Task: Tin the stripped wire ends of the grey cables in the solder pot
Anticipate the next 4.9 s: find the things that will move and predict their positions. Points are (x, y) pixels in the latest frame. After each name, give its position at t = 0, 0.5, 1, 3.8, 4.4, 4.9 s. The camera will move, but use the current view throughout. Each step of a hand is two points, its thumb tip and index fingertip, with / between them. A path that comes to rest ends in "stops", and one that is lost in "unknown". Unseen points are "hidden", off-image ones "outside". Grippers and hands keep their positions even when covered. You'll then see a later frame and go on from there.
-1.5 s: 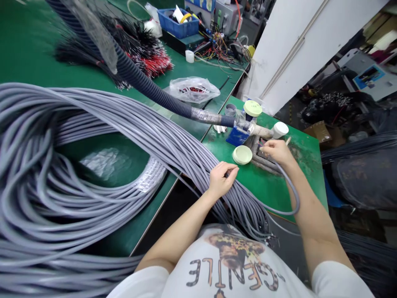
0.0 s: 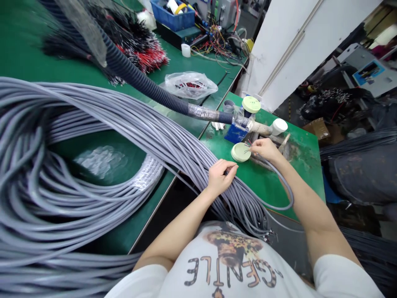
single grey cable with stripped ends: (290, 192) (287, 192) (294, 188) (298, 256) (285, 230) (277, 221)
right hand: (250, 149)/(253, 153) (250, 149)/(251, 152) (274, 147)/(277, 150) (302, 218)/(297, 213) (329, 182)/(323, 187) (272, 185)/(270, 193)

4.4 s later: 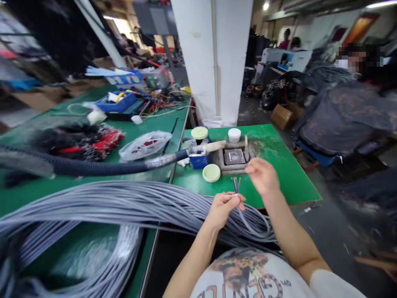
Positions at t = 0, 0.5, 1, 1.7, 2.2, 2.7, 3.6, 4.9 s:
single grey cable with stripped ends: (244, 220) (234, 217) (230, 221) (230, 221) (229, 213) (227, 211) (239, 201) (241, 174)
left hand: (240, 197)/(243, 202) (230, 204)/(234, 210) (225, 204)/(231, 204) (226, 207)/(232, 209) (225, 205)/(229, 207) (218, 203)/(223, 207) (202, 193)/(209, 190) (200, 194)/(201, 191)
right hand: (254, 164)/(253, 170) (218, 190)/(224, 197) (224, 186)/(226, 191) (213, 193)/(221, 200) (214, 190)/(223, 194) (215, 194)/(218, 201) (218, 191)/(209, 188) (204, 162)/(206, 163)

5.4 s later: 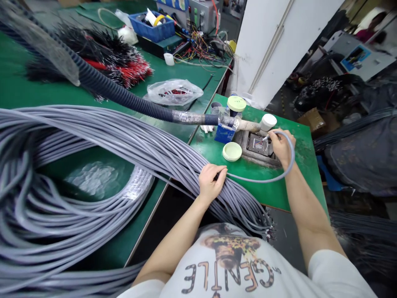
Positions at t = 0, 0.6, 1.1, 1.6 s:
single grey cable with stripped ends: (289, 169) (284, 166) (307, 208) (282, 236)
left hand: (225, 171)/(227, 169) (226, 171)/(227, 169) (237, 173)/(240, 171) (263, 193)/(266, 197)
right hand: (270, 133)/(269, 134) (267, 134)/(267, 135) (278, 178)/(277, 170) (268, 220)/(268, 216)

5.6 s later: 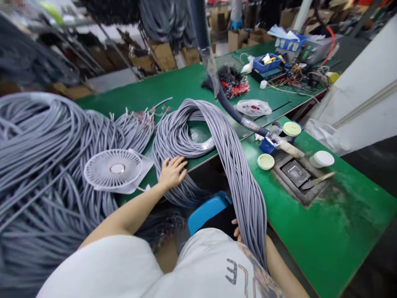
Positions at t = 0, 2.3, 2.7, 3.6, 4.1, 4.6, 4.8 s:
coiled bundle of grey cables: (205, 120) (189, 135) (193, 166) (212, 157) (214, 174) stops
left hand: (187, 170)/(188, 165) (163, 211)/(168, 212) (159, 219)/(168, 225) (162, 221)/(171, 229) (163, 221)/(172, 229) (172, 221)/(179, 230) (182, 218)/(189, 225)
right hand: (246, 222)/(236, 224) (219, 230)/(213, 224) (244, 244)/(213, 239) unknown

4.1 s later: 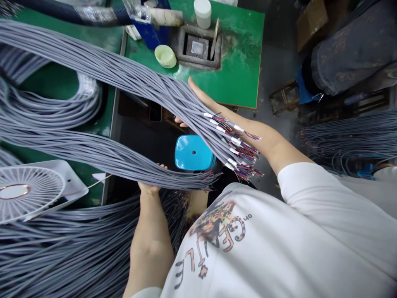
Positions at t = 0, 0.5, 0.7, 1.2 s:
coiled bundle of grey cables: (87, 65) (79, 64) (81, 64) (60, 66)
left hand: (143, 169)/(156, 165) (147, 160)/(158, 158) (148, 149)/(156, 146) (139, 150)/(148, 146)
right hand: (190, 79)/(176, 104) (189, 79)/(178, 111) (188, 80)/(180, 110) (186, 70)/(175, 106)

